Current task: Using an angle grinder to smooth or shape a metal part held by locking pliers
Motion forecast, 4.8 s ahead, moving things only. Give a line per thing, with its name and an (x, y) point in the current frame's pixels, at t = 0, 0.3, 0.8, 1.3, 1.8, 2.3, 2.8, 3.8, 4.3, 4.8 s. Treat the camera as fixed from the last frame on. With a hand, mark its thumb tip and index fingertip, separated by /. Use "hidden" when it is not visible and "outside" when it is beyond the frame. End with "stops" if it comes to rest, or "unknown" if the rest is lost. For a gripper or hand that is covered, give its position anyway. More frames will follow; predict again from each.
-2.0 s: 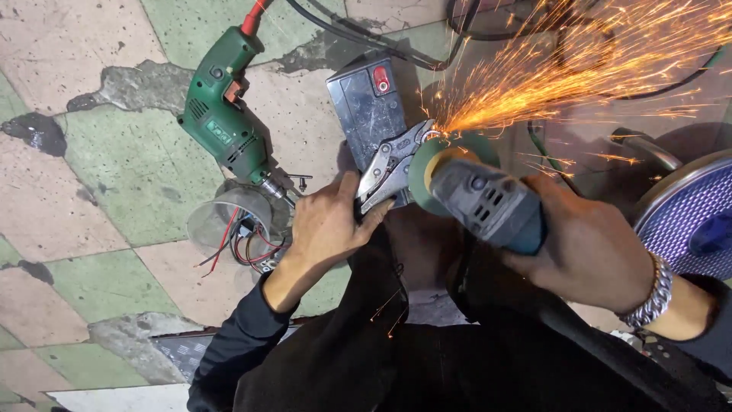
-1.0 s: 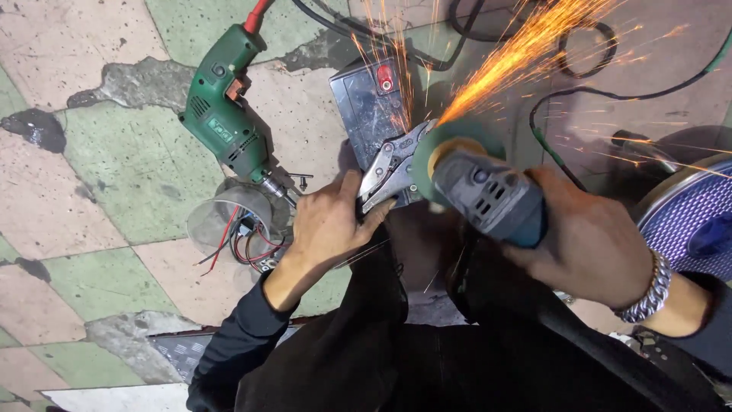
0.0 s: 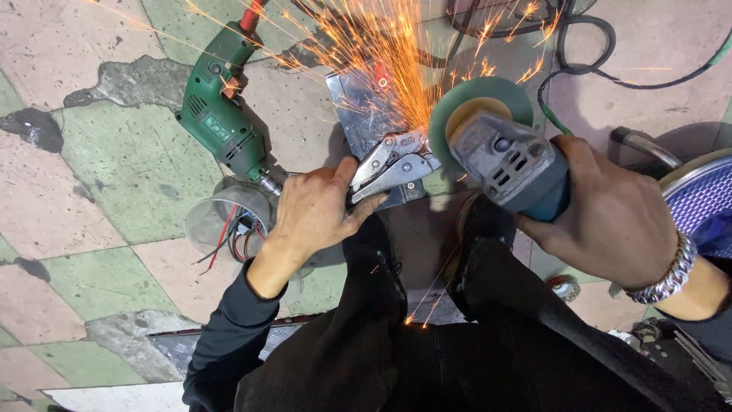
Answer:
angle grinder with green disc: (503, 156) (498, 161) (511, 145) (504, 155) (511, 145) (504, 152) (502, 152) (495, 152) (508, 141) (497, 153)
right hand: (528, 214)/(560, 143) (524, 214)/(558, 145) (526, 200)/(565, 135) (527, 214)/(561, 139) (526, 202)/(563, 136) (524, 209)/(559, 137) (525, 210)/(562, 140) (519, 210)/(555, 134) (524, 197)/(564, 132) (520, 215)/(555, 137)

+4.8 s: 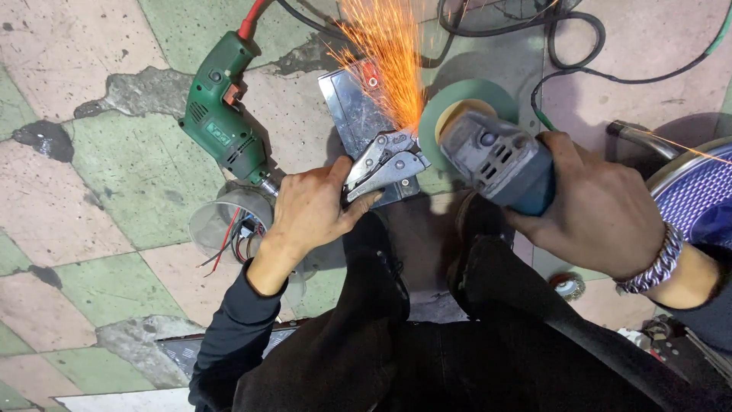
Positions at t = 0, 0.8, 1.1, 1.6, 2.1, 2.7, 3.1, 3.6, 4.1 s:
angle grinder with green disc: (492, 153) (515, 141) (504, 187) (488, 195) (485, 196) (484, 195) (482, 194) (489, 182) (482, 192)
right hand: (517, 214)/(548, 136) (531, 198)/(569, 132) (527, 239)/(551, 182) (522, 255)/(537, 182) (521, 259)/(528, 187) (520, 255)/(527, 188) (519, 256)/(524, 189) (521, 243)/(533, 176) (516, 251)/(524, 187)

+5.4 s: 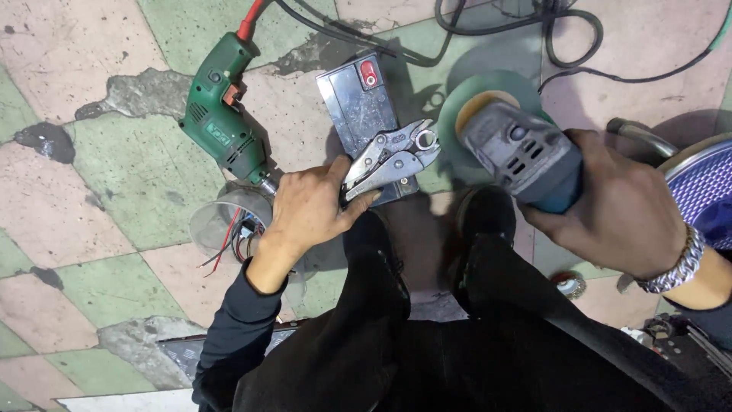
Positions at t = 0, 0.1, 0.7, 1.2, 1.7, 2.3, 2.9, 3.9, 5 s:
angle grinder with green disc: (516, 148) (515, 146) (500, 147) (490, 151) (494, 147) (501, 147) (495, 187) (486, 180) (490, 166)
left hand: (368, 192)/(340, 174) (369, 193)/(340, 175) (370, 193)/(350, 153) (370, 192)/(341, 177) stops
right hand: (535, 203)/(573, 141) (534, 200)/(572, 139) (524, 202)/(557, 131) (518, 207)/(547, 133) (519, 205)/(550, 127) (523, 200)/(560, 138) (531, 243)/(548, 180) (521, 235)/(537, 162) (521, 223)/(547, 157)

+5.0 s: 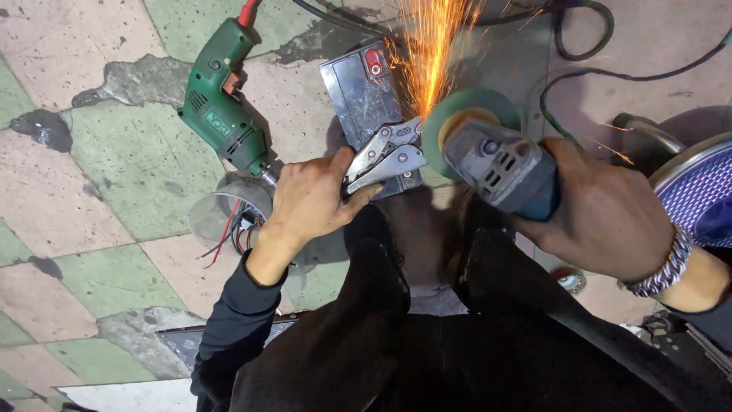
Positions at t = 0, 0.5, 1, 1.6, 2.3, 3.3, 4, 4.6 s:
angle grinder with green disc: (494, 161) (493, 150) (493, 154) (494, 149) (496, 142) (517, 184) (505, 180) (503, 177)
right hand: (524, 220)/(552, 153) (525, 208)/(551, 138) (523, 209)/(548, 142) (527, 208)/(548, 132) (526, 202)/(559, 118) (552, 239)/(580, 175) (542, 234)/(560, 162) (532, 234)/(552, 167)

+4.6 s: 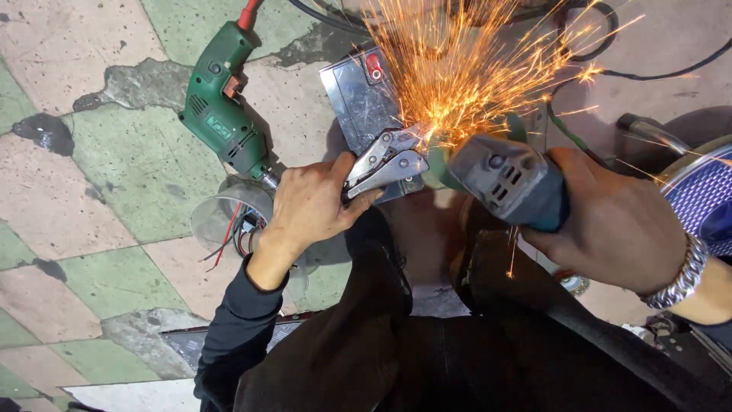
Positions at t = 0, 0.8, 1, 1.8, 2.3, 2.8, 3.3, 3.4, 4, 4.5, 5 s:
angle grinder with green disc: (503, 176) (499, 170) (498, 173) (494, 171) (510, 156) (501, 161) (511, 141) (505, 148) (508, 136) (507, 144) (512, 144)
right hand: (533, 234)/(553, 166) (528, 227)/(554, 124) (533, 231)/(553, 161) (521, 227)/(545, 162) (536, 215)/(559, 148) (529, 217)/(556, 142) (532, 199)/(564, 128) (533, 207)/(562, 133) (536, 189)/(566, 127) (540, 199)/(561, 134) (537, 197)/(559, 134)

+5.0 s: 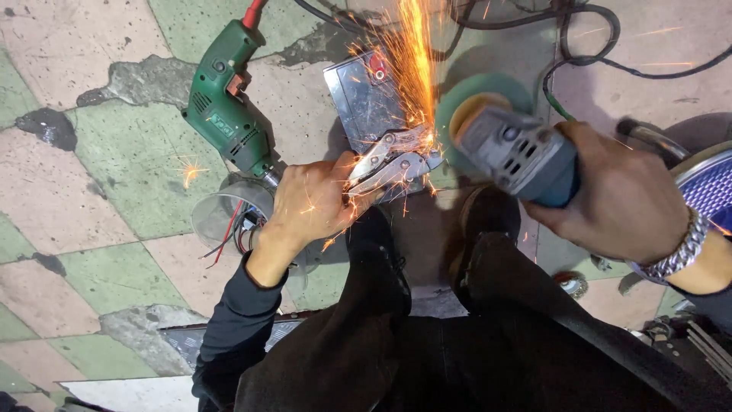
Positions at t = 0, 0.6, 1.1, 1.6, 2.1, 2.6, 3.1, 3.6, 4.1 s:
angle grinder with green disc: (512, 147) (509, 141) (529, 145) (503, 186) (504, 178) (498, 186) (509, 159) (493, 164) (575, 132)
right hand: (538, 199)/(559, 137) (539, 199)/(560, 132) (543, 200)/(574, 131) (534, 241)/(554, 174) (535, 236)/(550, 164) (528, 239)/(545, 174) (530, 209)/(560, 148) (524, 220)/(541, 150) (563, 198)/(614, 130)

